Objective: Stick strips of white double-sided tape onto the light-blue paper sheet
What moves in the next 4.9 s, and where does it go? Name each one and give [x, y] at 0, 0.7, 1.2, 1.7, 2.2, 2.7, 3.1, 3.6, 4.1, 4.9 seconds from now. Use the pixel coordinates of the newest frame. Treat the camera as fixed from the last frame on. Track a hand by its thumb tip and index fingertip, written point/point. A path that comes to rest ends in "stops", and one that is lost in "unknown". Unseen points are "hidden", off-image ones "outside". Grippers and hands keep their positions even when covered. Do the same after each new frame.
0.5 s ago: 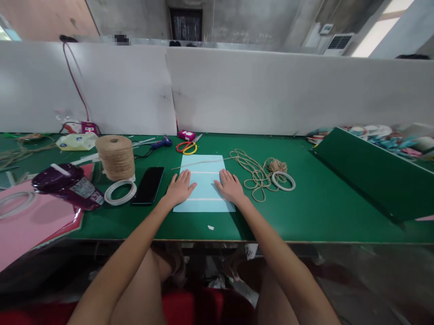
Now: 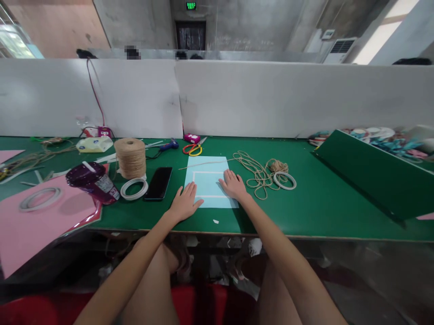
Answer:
left hand: [202, 199]/[197, 185] [202, 200]/[197, 186] [202, 200]/[197, 186] [201, 199]/[197, 186] [190, 196]/[195, 186] [191, 193]/[194, 185] [190, 192]/[195, 185] [186, 192]/[190, 186] stops
right hand: [221, 180]/[225, 172] [225, 197]/[224, 185] [228, 214]/[225, 199] [218, 225]/[221, 206] [197, 217]/[200, 200] [210, 213]/[211, 197] [210, 212]/[211, 198] [196, 195]/[194, 197] stops

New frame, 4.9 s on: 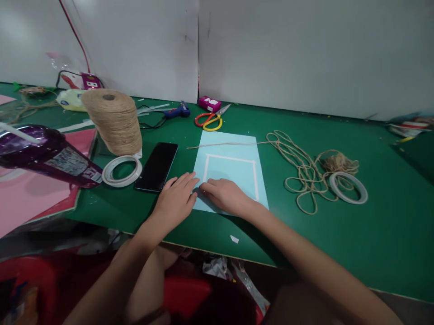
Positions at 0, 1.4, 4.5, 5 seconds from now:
purple tumbler with straw: [49, 156] [49, 156] outside outside
left hand: [194, 192]/[200, 181] [195, 193]/[200, 181] outside/[39, 314] [97, 301]/[93, 267]

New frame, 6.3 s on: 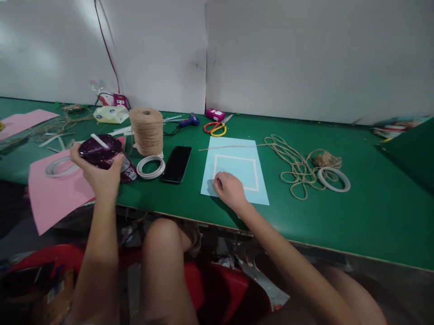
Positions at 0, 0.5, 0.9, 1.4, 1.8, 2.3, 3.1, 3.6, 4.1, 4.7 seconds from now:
left hand: [124, 157]/[79, 144] [201, 181]/[207, 179] [224, 201]/[221, 185] [223, 191]/[217, 187] [234, 194]/[228, 189] [249, 199]/[257, 192] [223, 180]/[212, 164] [230, 197]/[218, 172] [234, 201]/[232, 179] [230, 192]/[233, 177]
right hand: [217, 180]/[216, 183] [238, 187]/[234, 187] [256, 196]/[245, 190] [273, 197]/[261, 194] [275, 197]/[263, 195] [270, 192]/[262, 190] [248, 188]/[254, 172] [250, 190]/[254, 173] [252, 204]/[256, 177] [252, 196]/[258, 175]

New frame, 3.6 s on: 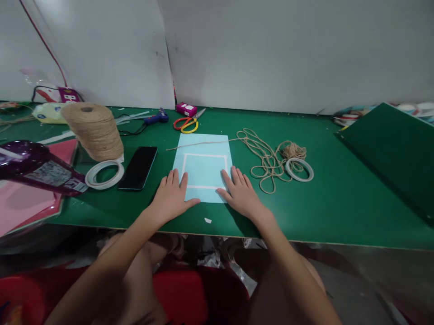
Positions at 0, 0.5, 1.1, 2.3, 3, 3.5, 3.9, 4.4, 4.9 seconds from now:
light-blue paper sheet with white tape rectangle: [203, 167] [203, 167] [203, 165] [207, 165] [215, 194] [210, 192] stops
left hand: [197, 199]/[186, 173] [201, 204]/[200, 179] [197, 194]/[201, 177] [193, 190]/[204, 183] [219, 242]/[214, 224] [190, 188]/[190, 187] [191, 205]/[189, 207] [189, 214]/[186, 217] [187, 215]/[186, 217]
right hand: [219, 189]/[223, 171] [220, 204]/[225, 175] [219, 195]/[226, 173] [235, 182]/[233, 171] [225, 196]/[219, 187] [213, 195]/[209, 182] [206, 201]/[203, 185] unknown

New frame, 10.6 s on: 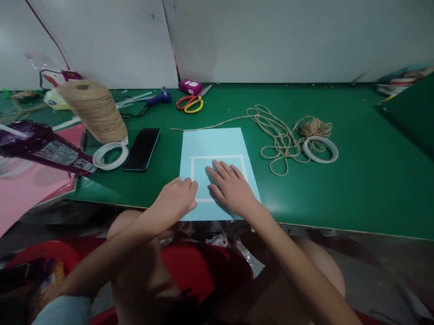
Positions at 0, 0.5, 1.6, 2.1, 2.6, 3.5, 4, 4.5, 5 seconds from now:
light-blue paper sheet with white tape rectangle: [216, 172] [216, 172] [216, 172] [216, 172] [216, 172] [216, 170] [216, 170] [219, 166] [224, 163]
left hand: [187, 194]/[190, 195] [184, 193]/[188, 194] [189, 199]/[188, 201] [187, 199]/[188, 201] [193, 198]/[191, 203] [187, 191]/[191, 201] [186, 192]/[189, 199] [195, 193]/[196, 196] [202, 189]/[203, 190]

